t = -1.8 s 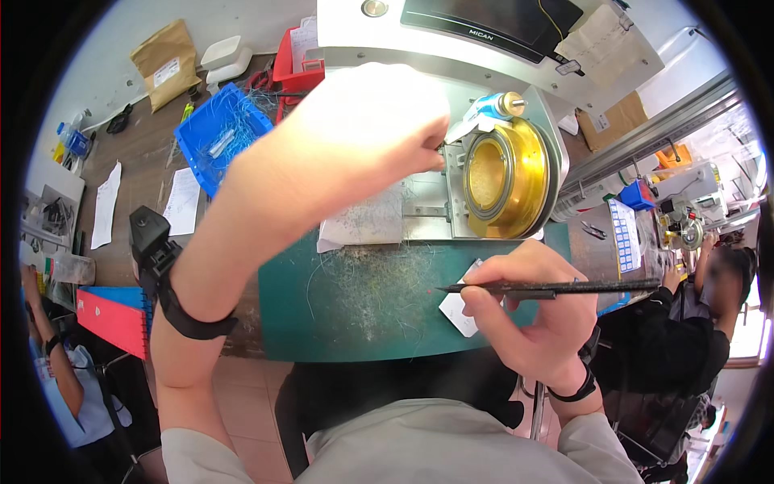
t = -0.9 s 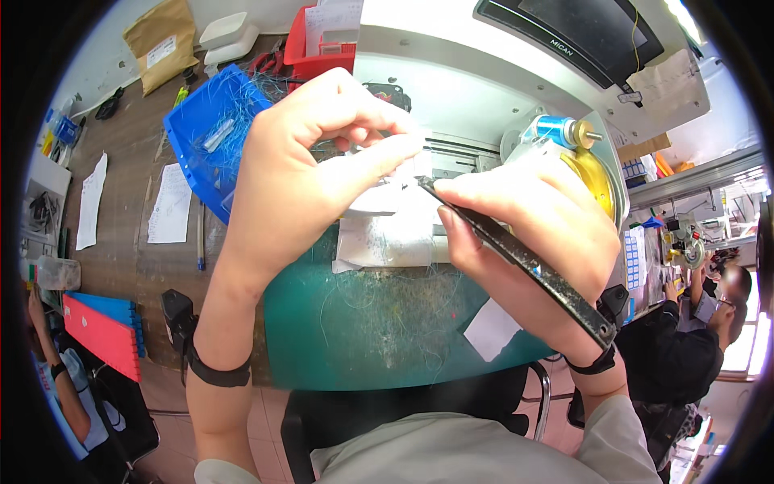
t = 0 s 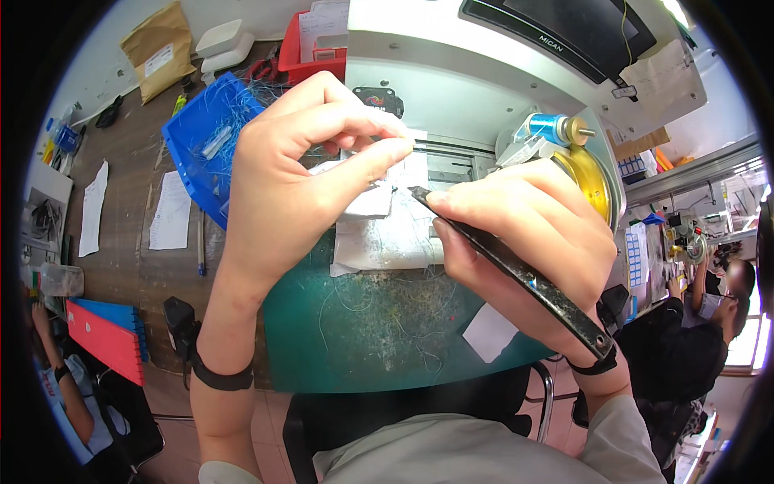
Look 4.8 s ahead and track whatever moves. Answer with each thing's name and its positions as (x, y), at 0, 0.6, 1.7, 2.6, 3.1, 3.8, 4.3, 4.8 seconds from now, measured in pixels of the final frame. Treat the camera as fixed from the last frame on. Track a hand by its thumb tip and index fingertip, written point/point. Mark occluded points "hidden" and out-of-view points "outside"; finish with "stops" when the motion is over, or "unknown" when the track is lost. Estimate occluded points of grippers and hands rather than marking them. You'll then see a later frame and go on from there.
black utility knife: (514, 266) (512, 262) (531, 271) (605, 257) stops
left hand: (390, 152)/(394, 140) (390, 150)/(394, 138) (365, 124)/(372, 111) (163, 102)/(175, 101) (181, 111)/(207, 76) (488, 218)/(504, 198) (509, 212)/(517, 203) (488, 216)/(498, 208)
right hand: (455, 218)/(448, 199) (457, 209)/(450, 192) (473, 228)/(473, 208) (470, 323)/(459, 285) (394, 187)/(396, 183) (363, 198)/(372, 177) (359, 208)/(374, 181) (646, 220)/(653, 205)

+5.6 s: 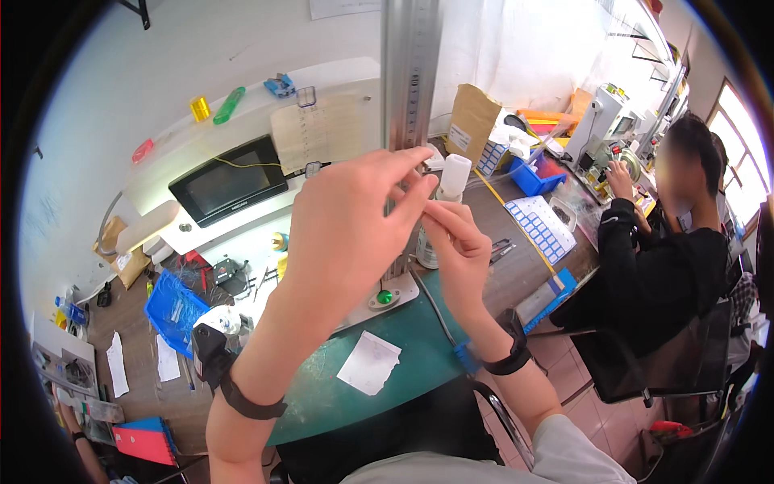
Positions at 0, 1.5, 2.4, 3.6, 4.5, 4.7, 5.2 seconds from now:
left hand: (413, 187)/(423, 156) (383, 371)/(366, 354) (486, 368)/(499, 328) (484, 364)/(505, 324) (486, 363)/(505, 322) (475, 367)/(490, 319) (369, 410)/(369, 388)
right hand: (424, 220)/(420, 200) (395, 369)/(386, 363) (581, 304)/(586, 300) (572, 305)/(575, 300) (556, 316)/(554, 316) (579, 348)/(581, 344) (377, 392)/(376, 384)

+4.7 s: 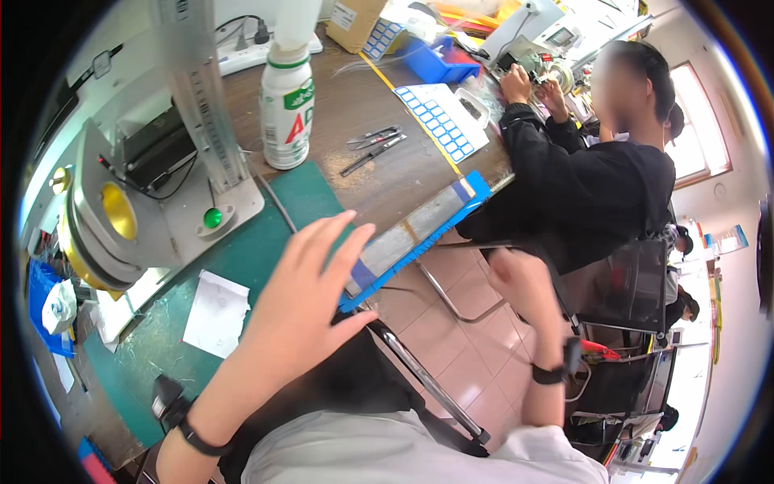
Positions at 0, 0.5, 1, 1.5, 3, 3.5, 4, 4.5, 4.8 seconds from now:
left hand: (356, 306)/(367, 237) (205, 402)/(189, 373) (171, 376)/(164, 360) (161, 374)/(149, 352) unknown
right hand: (498, 271)/(501, 266) (207, 373)/(202, 362) (183, 370)/(181, 366) (169, 371)/(167, 361) (321, 254)/(321, 233) (358, 314)/(360, 297) (482, 237)/(476, 239) (485, 250)/(486, 237) (457, 233)/(466, 222)

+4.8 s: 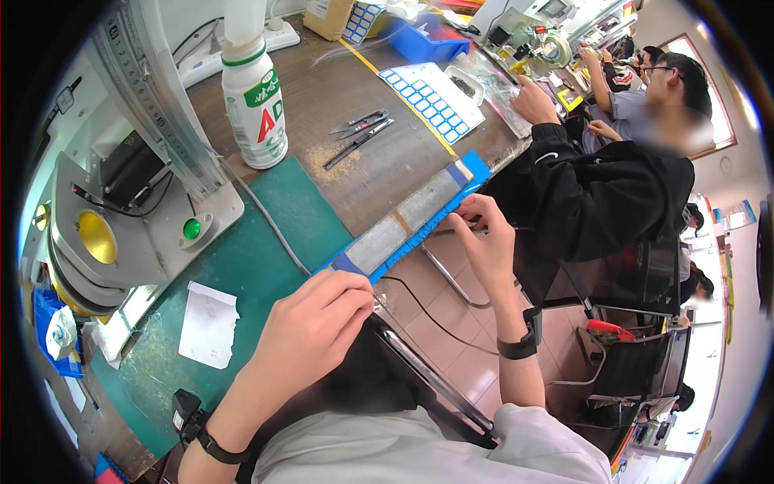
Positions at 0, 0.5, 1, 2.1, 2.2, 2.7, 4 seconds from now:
left hand: (362, 313)/(363, 307) (363, 308)/(362, 301) (310, 372)/(306, 361) (112, 50)/(131, 24) (115, 42)/(135, 19) unknown
right hand: (455, 218)/(464, 205) (457, 214)/(461, 208) (480, 205)/(475, 204) (229, 115)/(221, 96) (231, 112)/(222, 91) (209, 69)/(210, 49) (176, 249)/(173, 227)

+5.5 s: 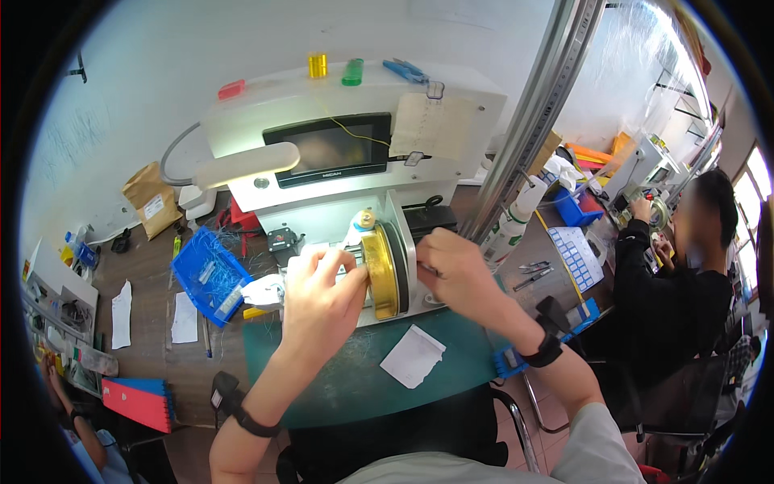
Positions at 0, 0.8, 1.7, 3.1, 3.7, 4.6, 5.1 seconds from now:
left hand: (357, 286)/(362, 274) (236, 319)/(292, 303) (221, 329)/(237, 297) (362, 273)/(345, 282) (321, 298)/(337, 289) (296, 320)/(294, 313) (296, 315)/(294, 309)
right hand: (421, 267)/(412, 256) (426, 232)/(423, 218) (314, 295)/(298, 287) (352, 273)/(348, 273) (348, 297)/(334, 306) (434, 303)/(434, 307) (454, 297)/(453, 309)

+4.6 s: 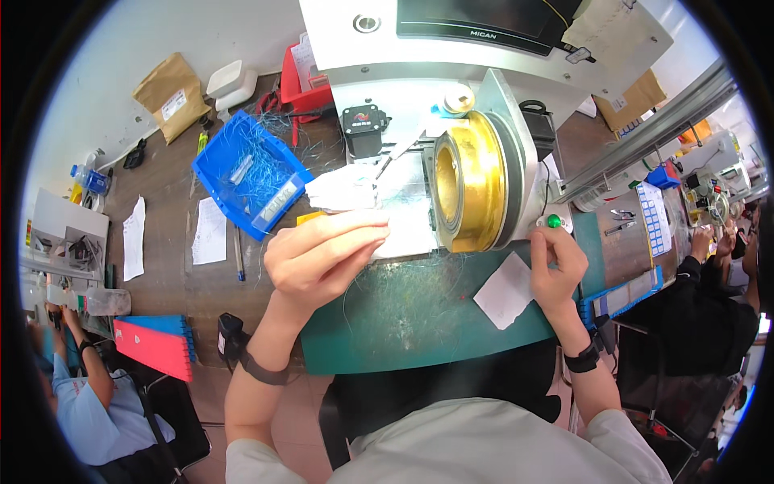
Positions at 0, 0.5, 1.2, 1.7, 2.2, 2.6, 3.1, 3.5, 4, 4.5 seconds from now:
right hand: (533, 232)/(533, 237) (555, 229)/(549, 242) (555, 241)/(544, 247) (541, 247)/(533, 250) (538, 249)/(532, 252) (544, 249)/(540, 257) (555, 241)/(554, 251) (557, 239)/(549, 251) (559, 237)/(550, 245) (553, 242)/(548, 252)

